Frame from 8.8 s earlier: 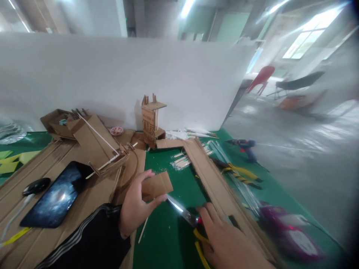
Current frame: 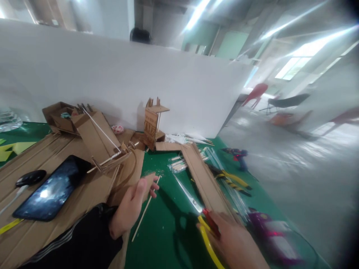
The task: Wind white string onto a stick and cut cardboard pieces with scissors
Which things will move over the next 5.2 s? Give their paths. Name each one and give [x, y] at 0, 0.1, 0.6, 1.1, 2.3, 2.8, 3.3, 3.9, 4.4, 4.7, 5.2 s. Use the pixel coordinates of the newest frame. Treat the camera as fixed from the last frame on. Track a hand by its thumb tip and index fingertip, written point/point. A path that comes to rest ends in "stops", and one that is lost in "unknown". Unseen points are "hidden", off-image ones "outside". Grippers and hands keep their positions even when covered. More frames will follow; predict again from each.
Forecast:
small cardboard rectangle: [148, 185] [146, 189] [147, 189] [147, 189] hidden [139, 184] [146, 195] [167, 185] [167, 195] [168, 202] [166, 208]
L-shaped cardboard sheet: [203, 177] [203, 177] [203, 177] [203, 177] [203, 177] [203, 177] [203, 177] [203, 177] [202, 172] [203, 170] [210, 161]
right hand: [201, 225]/[203, 222] [203, 227]/[206, 224] [165, 164]/[167, 162] [159, 166]/[160, 162] [53, 80]/[52, 81] [51, 89]/[55, 92] [158, 176]/[156, 177] [175, 174]/[177, 177] [192, 171]/[197, 162] [194, 172]/[198, 162] [203, 168]/[206, 159]

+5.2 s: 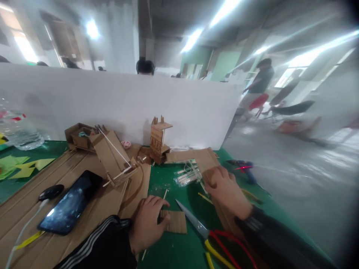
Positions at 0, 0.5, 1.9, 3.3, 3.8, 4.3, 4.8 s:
L-shaped cardboard sheet: [214, 173] [230, 159] [225, 175] [224, 184] [224, 187] [220, 184] [214, 168]
yellow pencil: [205, 199] [205, 199] [205, 199] [205, 199] [205, 199] [283, 132] [232, 167]
left hand: [167, 214]/[171, 208] [164, 206]/[170, 201] [156, 177]/[156, 162] [162, 180]/[156, 161] stops
right hand: [209, 181]/[210, 172] [226, 170]/[232, 159] [224, 202]/[225, 183] [259, 200]/[250, 189] unknown

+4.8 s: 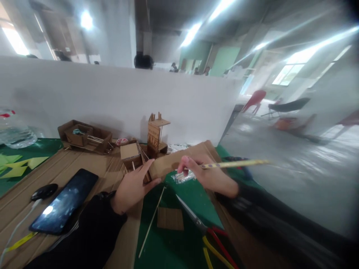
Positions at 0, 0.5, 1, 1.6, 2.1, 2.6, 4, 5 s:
L-shaped cardboard sheet: [212, 166] [208, 166] [211, 197] [212, 202] [211, 204] [211, 204] [211, 198] [210, 197]
yellow pencil: [230, 164] [213, 175] [195, 196] [193, 198] [193, 199] [193, 200] [216, 192] [210, 188]
left hand: [159, 178]/[154, 160] [158, 178]/[153, 159] [155, 183]/[157, 164] [156, 185]/[161, 171] [158, 177]/[158, 167] [160, 177]/[162, 167] [166, 192]/[171, 178] [166, 191]/[170, 178]
right hand: [182, 157]/[180, 174] [174, 160]/[173, 169] [175, 186]/[171, 168] [177, 191]/[172, 175] [177, 192]/[172, 175] [177, 195]/[173, 177] [179, 177]/[181, 192] [176, 178]/[183, 193]

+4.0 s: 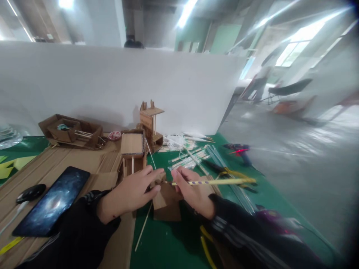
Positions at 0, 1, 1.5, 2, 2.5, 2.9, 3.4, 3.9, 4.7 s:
L-shaped cardboard sheet: [209, 190] [208, 188] [208, 188] [177, 191] [196, 201] [195, 207] [196, 213] [196, 216] [197, 218]
yellow pencil: [214, 182] [208, 177] [207, 176] [225, 183] [199, 225] [185, 226] [184, 224] [183, 223] [222, 186]
left hand: [161, 186]/[166, 171] [161, 185]/[165, 170] [160, 185]/[165, 170] [160, 186]/[165, 171] [163, 197]/[164, 168] [160, 199]/[164, 168] [163, 195]/[165, 167] stops
right hand: [173, 170]/[177, 185] [171, 171]/[179, 186] [170, 171]/[180, 186] [180, 163]/[177, 177] [186, 203]/[177, 183] [177, 203]/[168, 185] [175, 204]/[170, 184] [175, 207]/[173, 186] [179, 174]/[185, 190]

